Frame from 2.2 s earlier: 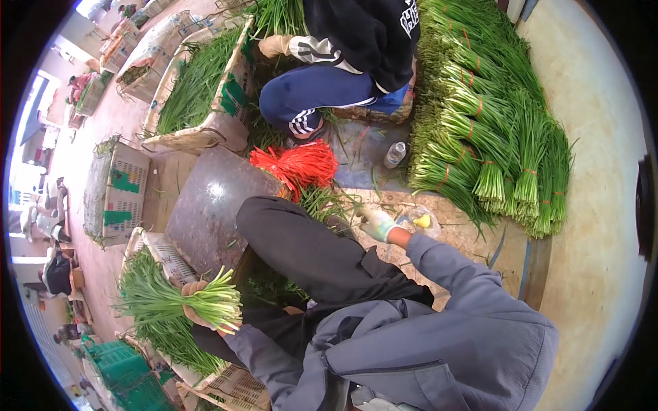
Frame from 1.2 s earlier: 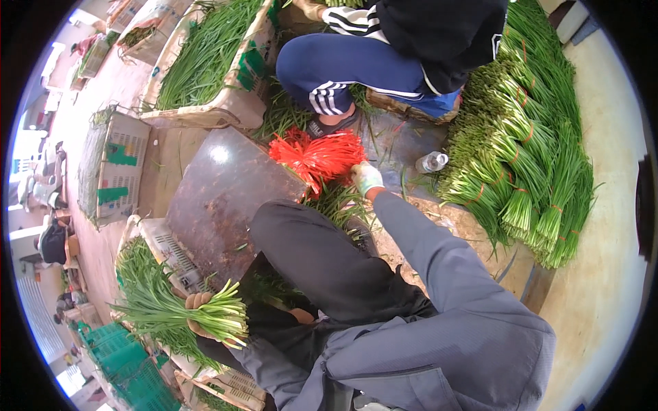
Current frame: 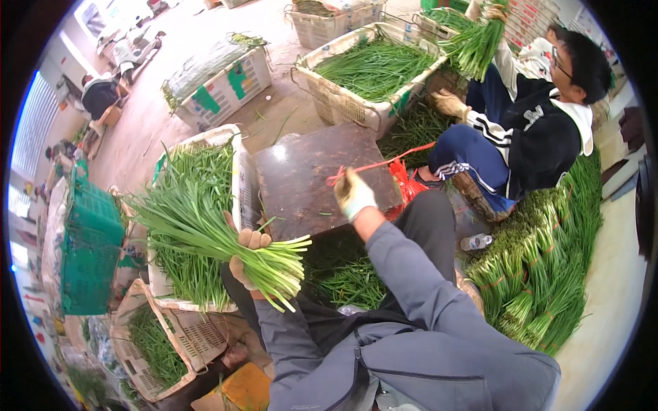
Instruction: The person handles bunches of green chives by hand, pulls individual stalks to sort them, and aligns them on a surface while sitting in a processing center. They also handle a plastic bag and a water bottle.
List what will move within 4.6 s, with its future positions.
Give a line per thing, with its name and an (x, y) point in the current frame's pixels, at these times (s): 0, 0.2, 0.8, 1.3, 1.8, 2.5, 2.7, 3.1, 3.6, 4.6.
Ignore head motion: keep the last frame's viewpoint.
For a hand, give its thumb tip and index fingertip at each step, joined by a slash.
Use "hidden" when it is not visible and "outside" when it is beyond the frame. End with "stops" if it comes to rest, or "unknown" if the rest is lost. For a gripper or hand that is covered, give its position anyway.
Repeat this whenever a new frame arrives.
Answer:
trimmed bunch of green chives: (226, 241) (216, 248) (236, 206) (320, 171) stops
red plastic tie strip: (380, 163) (343, 188) (299, 202) stops
clear plastic bag with yellow food: (455, 300) (455, 300) (455, 300) (455, 300) (455, 300) (455, 300) (455, 300) (454, 298) (477, 275) (494, 388)
left hand: (237, 255)/(227, 212) (228, 263)/(217, 220) (269, 225)/(278, 214) (339, 183)/(315, 180) (321, 203)/(298, 196) (287, 210)/(271, 200) (289, 216)/(277, 205) (287, 218)/(274, 204) (287, 220)/(275, 205) (277, 246)/(255, 231)
right hand: (350, 167)/(345, 168) (320, 195)/(317, 200) (296, 258)/(295, 206) (335, 204)/(346, 190) (356, 201)/(362, 192) (441, 293)/(440, 291) (446, 329)/(455, 323) (444, 308)/(454, 297) (454, 285)/(465, 273) (505, 408)/(505, 394)

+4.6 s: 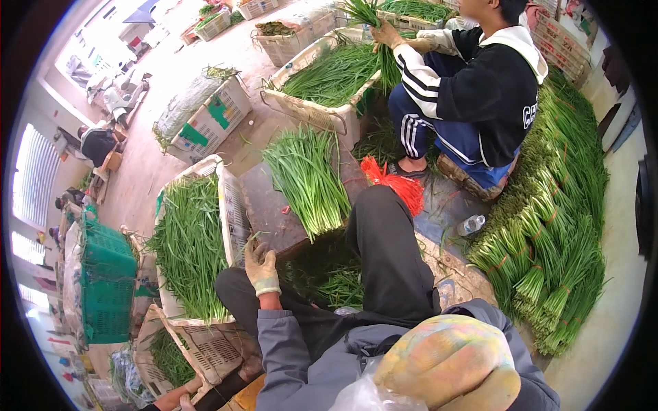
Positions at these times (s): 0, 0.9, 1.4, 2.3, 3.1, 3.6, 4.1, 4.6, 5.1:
clear plastic bag with yellow food: (370, 396) (466, 260) (452, 296) stops
clear plastic water bottle: (471, 225) (471, 225) (471, 225) (470, 221) (236, 269) (157, 355) (152, 376) (139, 392) (146, 395)
left hand: (271, 251)/(250, 240) (272, 246)/(256, 233) (272, 247)/(258, 232) (285, 258)/(262, 244) (261, 257)/(221, 242) (155, 288)/(100, 300) (114, 319)/(84, 338) unknown
right hand: outside/(423, 410) (461, 267)/(471, 258) (444, 311)/(460, 299) (474, 217)/(476, 203) (282, 291)/(240, 196) (330, 185)/(332, 163) (333, 179)/(334, 159) (336, 174)/(337, 155) (334, 174)/(336, 155)

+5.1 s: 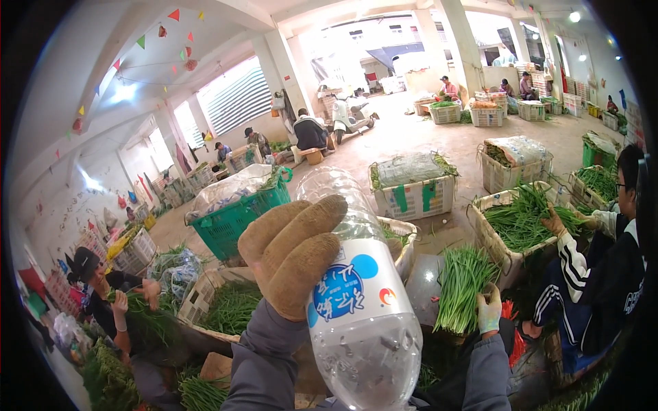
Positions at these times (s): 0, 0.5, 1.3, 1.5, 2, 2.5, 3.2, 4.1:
clear plastic water bottle: (360, 293) (415, 337) (521, 396) (519, 402) (523, 395) (523, 395) hidden hidden
left hand: (361, 253)/(336, 241) (425, 316)/(434, 287) (447, 344)/(454, 316) (391, 329)/(387, 310) (315, 307)/(306, 295) (337, 313)/(314, 297) (336, 323)/(326, 302) (365, 246)/(347, 226)
right hand: (480, 295)/(489, 283) (471, 319)/(484, 296) (522, 400)/(539, 400) (515, 409)/outside outside (520, 400)/(523, 404) (519, 366)/(526, 357) (410, 307)/(415, 302)

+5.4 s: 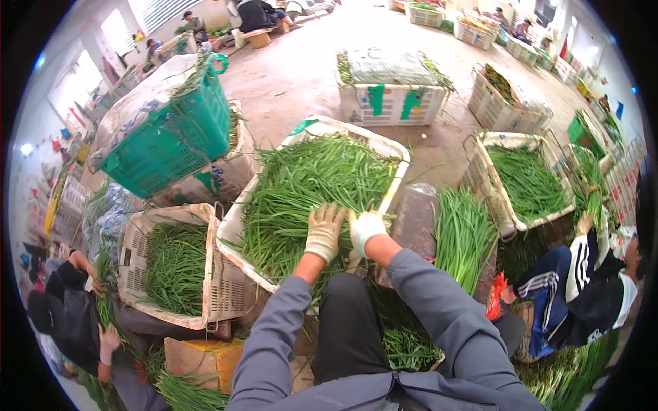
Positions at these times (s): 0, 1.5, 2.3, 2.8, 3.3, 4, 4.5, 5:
untrimmed bunch of green chives: (334, 206) (320, 213) (348, 151) (415, 208) (400, 281) (356, 267) (369, 257) (371, 248)
left hand: (335, 236)/(340, 206) (343, 238)/(343, 233) (328, 238)/(311, 234) (351, 245)/(328, 229) (389, 269)/(404, 248) (354, 254)/(359, 234) (377, 250)/(377, 226) (383, 242)/(386, 229)
right hand: (352, 254)/(354, 210) (355, 224)/(362, 213) (408, 199)/(406, 157) (467, 228)/(465, 202) (453, 327)/(458, 301) (475, 334)/(469, 336) (410, 320)/(417, 302) (405, 327)/(417, 307)

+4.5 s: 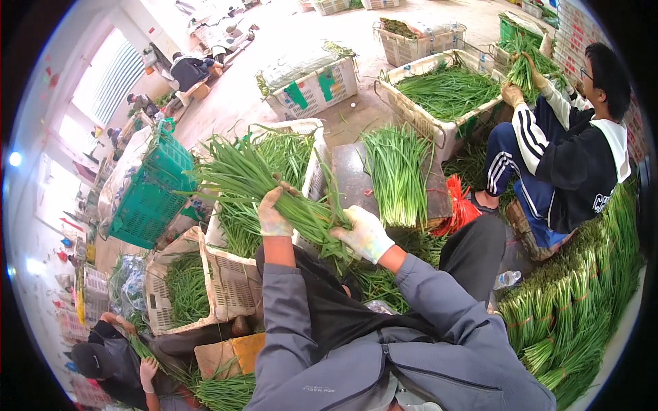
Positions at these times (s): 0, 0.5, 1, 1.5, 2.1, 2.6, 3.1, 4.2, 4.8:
untrimmed bunch of green chives: (272, 195) (272, 189) (259, 202) (256, 211) (240, 223) (262, 224) (275, 222) (266, 218) (261, 217)
left hand: (278, 189)/(276, 175) (287, 184)/(289, 176) (238, 186)/(243, 183) (252, 201)/(258, 196) (220, 221)/(220, 208) (254, 223)/(242, 197) (259, 216)/(253, 190) (240, 200)/(239, 189) (232, 204)/(239, 199)
right hand: (334, 235)/(337, 219) (332, 242)/(332, 221) (357, 240)/(357, 228) (336, 202)/(338, 204) (365, 245)/(368, 236) (332, 238)/(330, 229) (349, 230)/(347, 226) (343, 238)/(343, 229) (340, 231)/(343, 230)

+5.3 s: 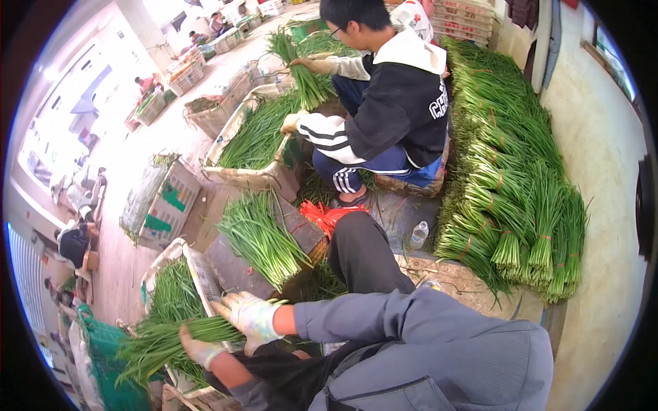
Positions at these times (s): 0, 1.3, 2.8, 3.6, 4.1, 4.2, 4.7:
left hand: (180, 324)/(189, 316) (176, 336)/(168, 318) (169, 341)/(173, 340) (177, 330)/(183, 328) (175, 341)/(179, 338) (174, 341)/(178, 338) (165, 348)/(170, 345)
right hand: (248, 345)/(214, 299) (321, 321)/(305, 311) (275, 331)/(271, 322) (244, 325)/(236, 317) (282, 326)/(276, 323) (302, 328)/(298, 327) (245, 327)/(234, 324)

